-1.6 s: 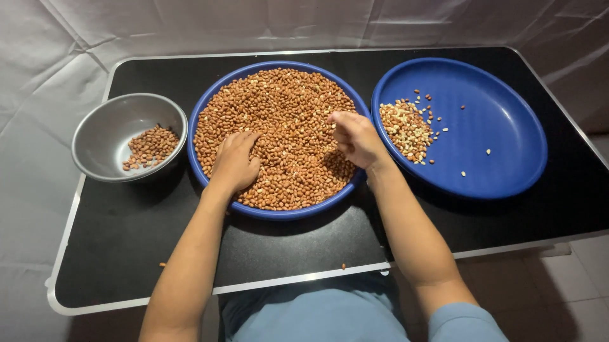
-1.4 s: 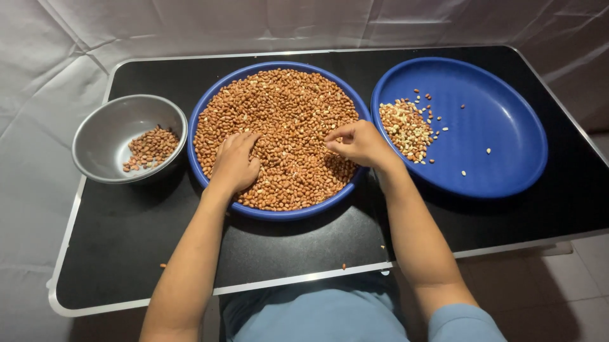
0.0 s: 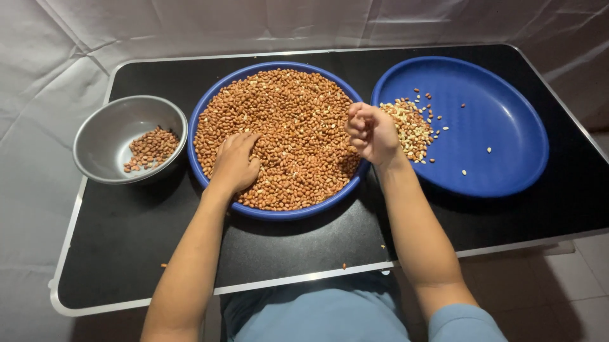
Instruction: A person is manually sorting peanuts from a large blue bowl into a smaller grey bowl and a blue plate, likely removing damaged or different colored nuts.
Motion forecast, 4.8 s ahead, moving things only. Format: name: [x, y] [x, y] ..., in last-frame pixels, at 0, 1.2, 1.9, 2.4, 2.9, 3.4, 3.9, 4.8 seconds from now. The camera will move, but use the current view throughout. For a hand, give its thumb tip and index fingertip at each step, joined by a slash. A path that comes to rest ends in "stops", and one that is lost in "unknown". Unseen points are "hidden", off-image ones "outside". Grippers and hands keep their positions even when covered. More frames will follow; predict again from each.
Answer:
left hand: [255, 161]/[258, 136] [261, 151]/[258, 134] [254, 152]/[262, 137] [275, 171]/[262, 137] [260, 154]/[261, 132] [275, 170]/[282, 161] [286, 185]/[287, 180] [274, 156]/[282, 154]
right hand: [358, 110]/[351, 111] [271, 144]/[299, 121] [290, 171]/[284, 146] [312, 172]/[304, 140] [313, 138]/[313, 132] [312, 134]/[322, 136] [311, 141]/[317, 140] [312, 142]/[316, 141]

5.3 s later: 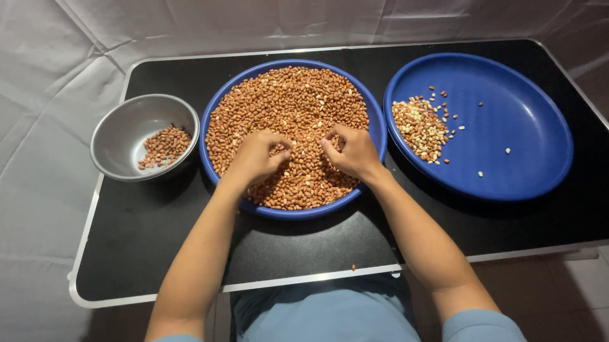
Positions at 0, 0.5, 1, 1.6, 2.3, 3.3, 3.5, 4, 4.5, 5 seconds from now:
left hand: [290, 155]/[291, 149] [302, 156]/[304, 154] [261, 133]/[261, 130] [288, 172]/[288, 171] [279, 160]/[281, 153] [286, 177]/[290, 172] [288, 178]/[289, 175] [274, 137]/[279, 138] [264, 132]/[270, 130] [279, 177]/[284, 172]

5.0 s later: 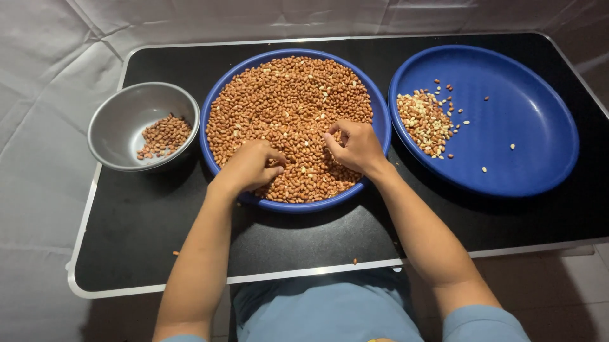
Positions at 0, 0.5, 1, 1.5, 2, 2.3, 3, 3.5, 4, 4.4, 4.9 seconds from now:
left hand: [281, 169]/[286, 165] [292, 172]/[295, 166] [256, 129]/[260, 126] [267, 153]/[271, 146] [272, 141]/[273, 137] [251, 126]/[258, 124] [268, 127]/[270, 126] [277, 138]/[277, 129] [292, 146]/[296, 143] [246, 115]/[255, 115] [275, 151]/[280, 142]

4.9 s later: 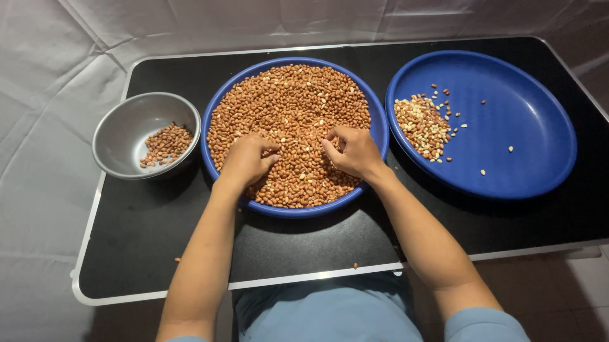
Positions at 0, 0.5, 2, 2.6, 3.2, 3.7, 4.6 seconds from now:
left hand: [275, 157]/[280, 149] [280, 159]/[283, 154] [281, 156]/[282, 151] [284, 159]/[281, 156] [265, 130]/[266, 135] [296, 167]/[297, 160] [285, 173]/[285, 171]

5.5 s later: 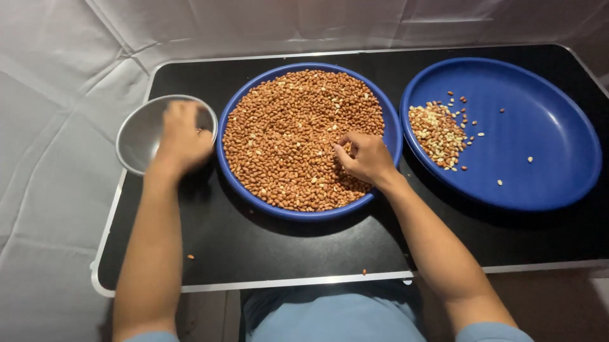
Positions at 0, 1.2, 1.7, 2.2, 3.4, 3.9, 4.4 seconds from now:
left hand: [202, 133]/[202, 110] [295, 165]/[272, 140] [296, 159]/[275, 135] [296, 159]/[275, 136] [287, 155]/[276, 137] stops
right hand: [337, 147]/[339, 146] [344, 141]/[340, 132] [333, 143]/[333, 140] [335, 132]/[332, 126] [329, 125]/[323, 127] [316, 175]/[313, 173] [346, 120]/[338, 125]

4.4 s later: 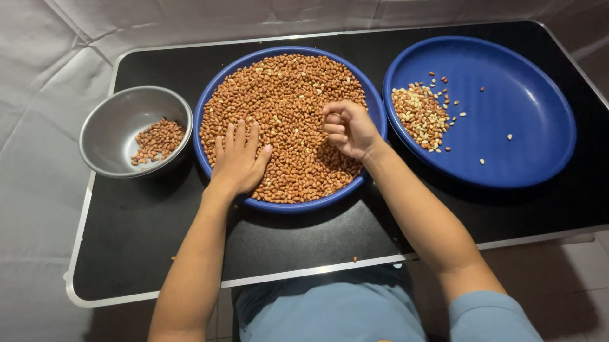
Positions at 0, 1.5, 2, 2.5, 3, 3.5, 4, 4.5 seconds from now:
right hand: [329, 106]/[321, 110] [275, 132]/[274, 130] [295, 108]/[303, 120] [294, 132]/[286, 130] [308, 98]/[301, 99] [279, 124]/[275, 120] [286, 129]/[287, 125] [290, 104]/[290, 106]

